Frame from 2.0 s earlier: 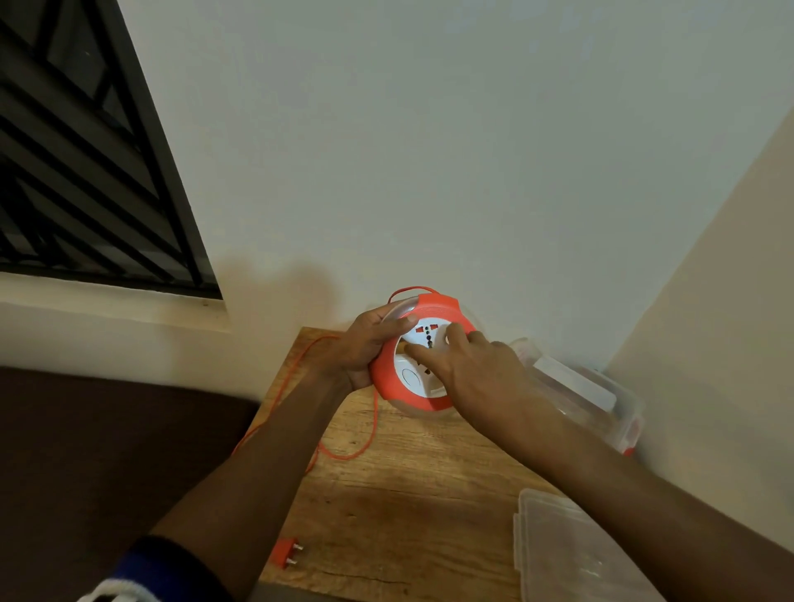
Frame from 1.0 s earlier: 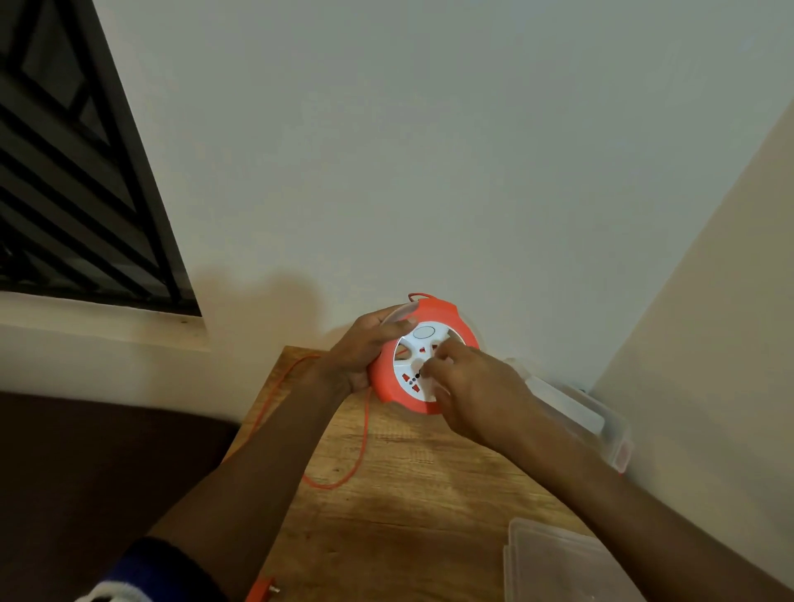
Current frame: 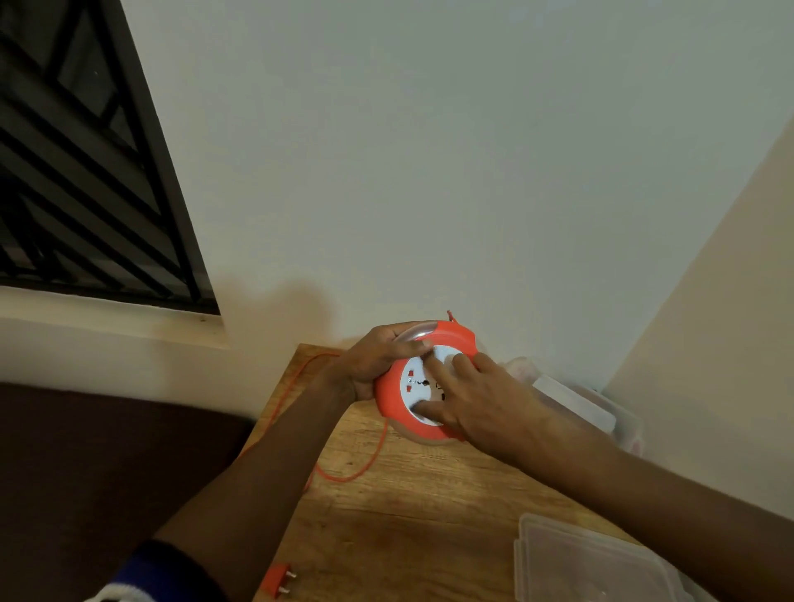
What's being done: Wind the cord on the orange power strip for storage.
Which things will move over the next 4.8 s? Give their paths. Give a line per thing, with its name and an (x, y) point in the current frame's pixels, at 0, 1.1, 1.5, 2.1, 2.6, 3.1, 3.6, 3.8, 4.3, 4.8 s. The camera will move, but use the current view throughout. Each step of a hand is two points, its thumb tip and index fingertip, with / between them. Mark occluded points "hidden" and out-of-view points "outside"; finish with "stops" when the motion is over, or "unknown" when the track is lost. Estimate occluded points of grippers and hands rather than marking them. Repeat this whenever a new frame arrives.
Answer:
orange and white power strip reel: (428, 381) (426, 372) (430, 380) (425, 394) (427, 391) (434, 371) (434, 374) (435, 381) (445, 368) (439, 363)
left hand: (433, 347)/(442, 331) (415, 339)/(418, 322) (421, 346)/(427, 329) (428, 358)/(438, 340) (427, 354)/(437, 336) (427, 336)/(429, 318) (425, 339)/(427, 321) (431, 346)/(434, 327) (435, 335)/(436, 316) (427, 330)/(430, 313)
right hand: (450, 416)/(414, 392) (428, 383)/(443, 342) (451, 413)/(421, 397) (451, 439)/(408, 417) (443, 441)/(405, 384) (438, 370)/(464, 333) (449, 413)/(414, 361) (443, 408)/(419, 360) (430, 368)/(458, 333) (454, 405)/(420, 370)

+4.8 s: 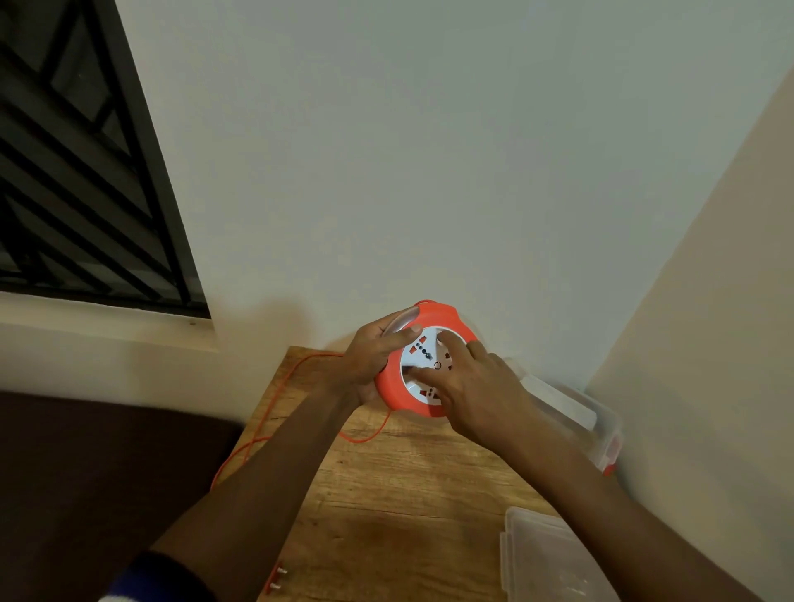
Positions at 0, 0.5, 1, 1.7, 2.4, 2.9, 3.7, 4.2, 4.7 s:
orange and white power strip reel: (428, 359) (431, 366) (426, 363) (429, 380) (423, 372) (424, 370) stops
left hand: (417, 328)/(419, 313) (423, 331)/(424, 314) (416, 331)/(421, 315) (424, 344)/(428, 329) (414, 341)/(415, 321) (413, 337)/(413, 320) (407, 338)/(408, 321) (407, 333)/(410, 318) (417, 335)/(416, 318)
right hand: (442, 398)/(410, 365) (429, 403)/(415, 350) (445, 397)/(426, 358) (448, 419)/(405, 378) (427, 384)/(432, 348) (441, 410)/(411, 375) (419, 363)/(431, 340) (426, 401)/(411, 368) (424, 397)/(403, 347)

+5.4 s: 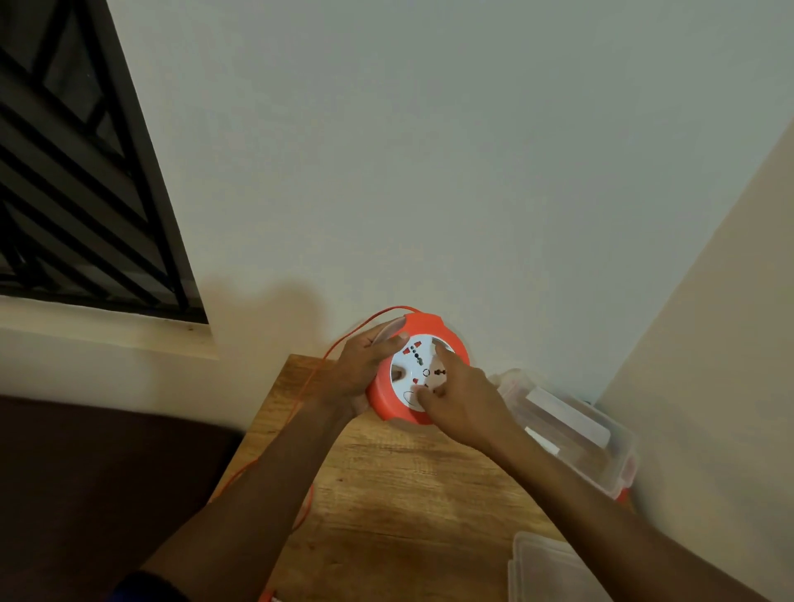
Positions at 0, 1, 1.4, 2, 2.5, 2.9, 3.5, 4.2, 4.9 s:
orange and white power strip reel: (419, 369) (418, 386) (418, 385) (421, 380) (421, 392) (419, 386) (419, 395) (419, 391) (424, 385)
left hand: (409, 340)/(408, 323) (409, 354)/(414, 336) (411, 353)/(414, 336) (410, 348)/(410, 329) (420, 358)/(420, 337) (412, 353)/(414, 334) (415, 359)/(418, 339) (418, 355)/(421, 337) (417, 347)/(422, 328)
right hand: (417, 387)/(433, 339) (444, 420)/(421, 392) (438, 433)/(408, 402) (420, 430)/(397, 376) (440, 432)/(401, 380) (417, 405)/(439, 353) (444, 433)/(410, 406) (444, 434)/(405, 394) (411, 402)/(421, 348)

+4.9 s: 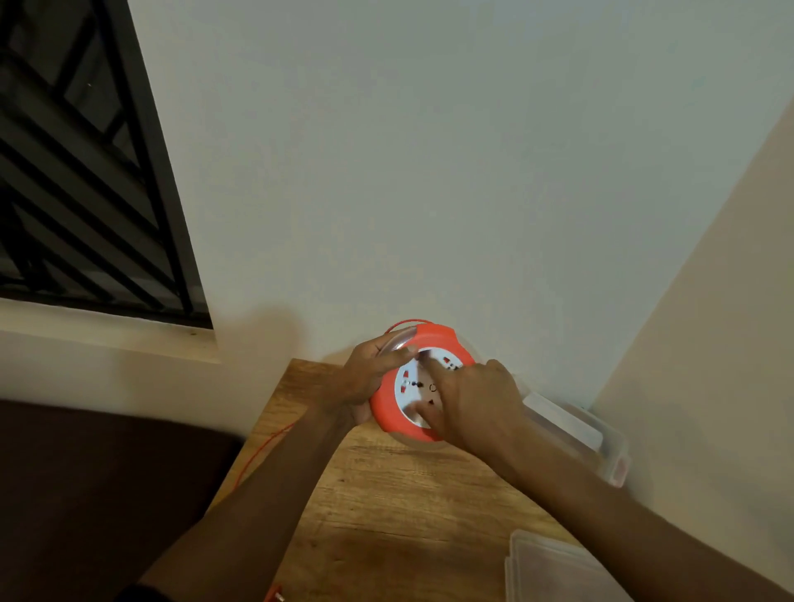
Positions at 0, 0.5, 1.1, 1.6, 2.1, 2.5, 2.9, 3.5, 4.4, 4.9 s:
orange and white power strip reel: (424, 384) (418, 374) (419, 365) (415, 375) (420, 374) (416, 358) (416, 364) (415, 358) (406, 362) (411, 372)
left hand: (417, 348)/(422, 331) (408, 341)/(409, 326) (410, 332)/(410, 317) (405, 340)/(406, 325) (414, 339)/(416, 323) (400, 327)/(397, 313) (409, 330)/(408, 315) (404, 328)/(404, 311) (390, 332)/(389, 317) (406, 341)/(406, 324)
right hand: (412, 399)/(422, 349) (432, 411)/(398, 379) (414, 359)/(429, 333) (443, 407)/(409, 386) (430, 405)/(400, 363) (412, 368)/(436, 338) (442, 400)/(412, 386) (430, 386)/(399, 331) (433, 392)/(401, 377) (433, 406)/(401, 391)

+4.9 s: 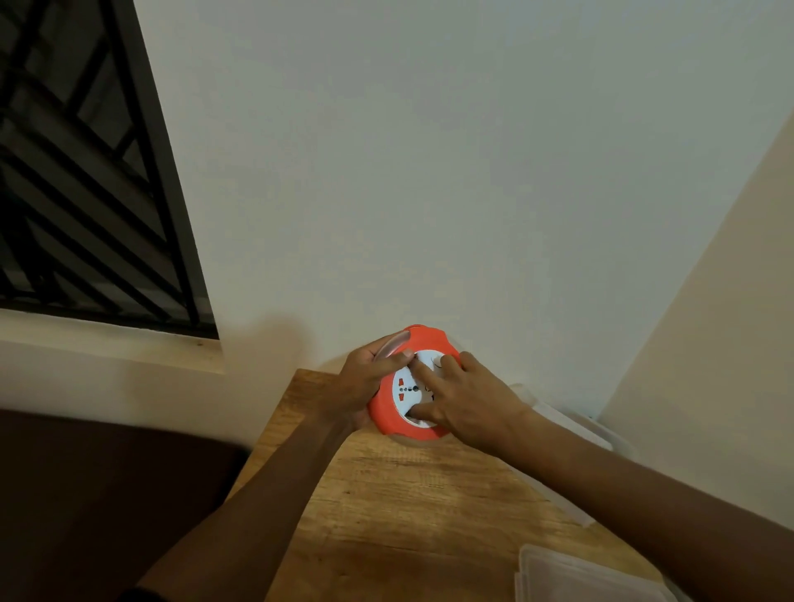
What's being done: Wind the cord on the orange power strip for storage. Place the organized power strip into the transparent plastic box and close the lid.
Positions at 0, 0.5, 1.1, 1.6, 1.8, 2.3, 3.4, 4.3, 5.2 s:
orange and white power strip reel: (418, 384) (419, 387) (413, 388) (412, 378) (405, 377) (375, 373) (331, 437) stops
transparent plastic lid: (589, 583) (589, 583) (589, 583) (589, 583) (589, 583) (589, 583) (589, 583) (589, 583) outside
left hand: (413, 352)/(412, 335) (413, 352)/(412, 336) (406, 355)/(406, 339) (400, 345)/(401, 332) (396, 345)/(396, 331) (357, 343)/(361, 338) (302, 432)/(305, 433) (510, 410)/(503, 387) (516, 461)/(505, 449)
right hand: (440, 418)/(408, 403) (420, 425)/(402, 368) (422, 420)/(396, 371) (406, 401)/(394, 351) (406, 398)/(394, 354) (405, 372)/(412, 368) (357, 444)/(365, 431) (609, 525)/(612, 509) outside

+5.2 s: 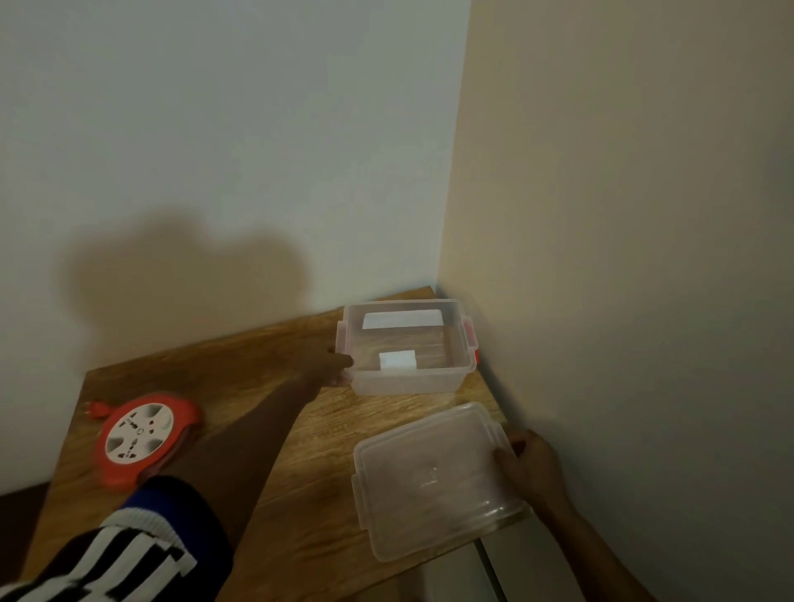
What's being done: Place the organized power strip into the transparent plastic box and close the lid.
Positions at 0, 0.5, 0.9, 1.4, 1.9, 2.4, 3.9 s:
orange and white power strip reel: (145, 437) (145, 437) (145, 437) (145, 437) (145, 437) (148, 434) (179, 358)
transparent plastic box: (406, 346) (310, 338) (252, 382) (276, 377) stops
transparent plastic lid: (437, 480) (332, 435) (283, 486) (302, 482) (312, 485) stops
left hand: (352, 368)/(344, 359) (250, 368)/(246, 368) (180, 418)/(180, 417) (214, 416)/(211, 407) (210, 411)/(207, 409) (122, 448)/(133, 448) (124, 367)/(104, 334)
right hand: (493, 452)/(497, 451) (404, 413)/(403, 413) (344, 448)/(347, 447) (366, 452)/(359, 448) (371, 459)/(369, 465) (289, 503)/(280, 475) (155, 372)/(191, 337)

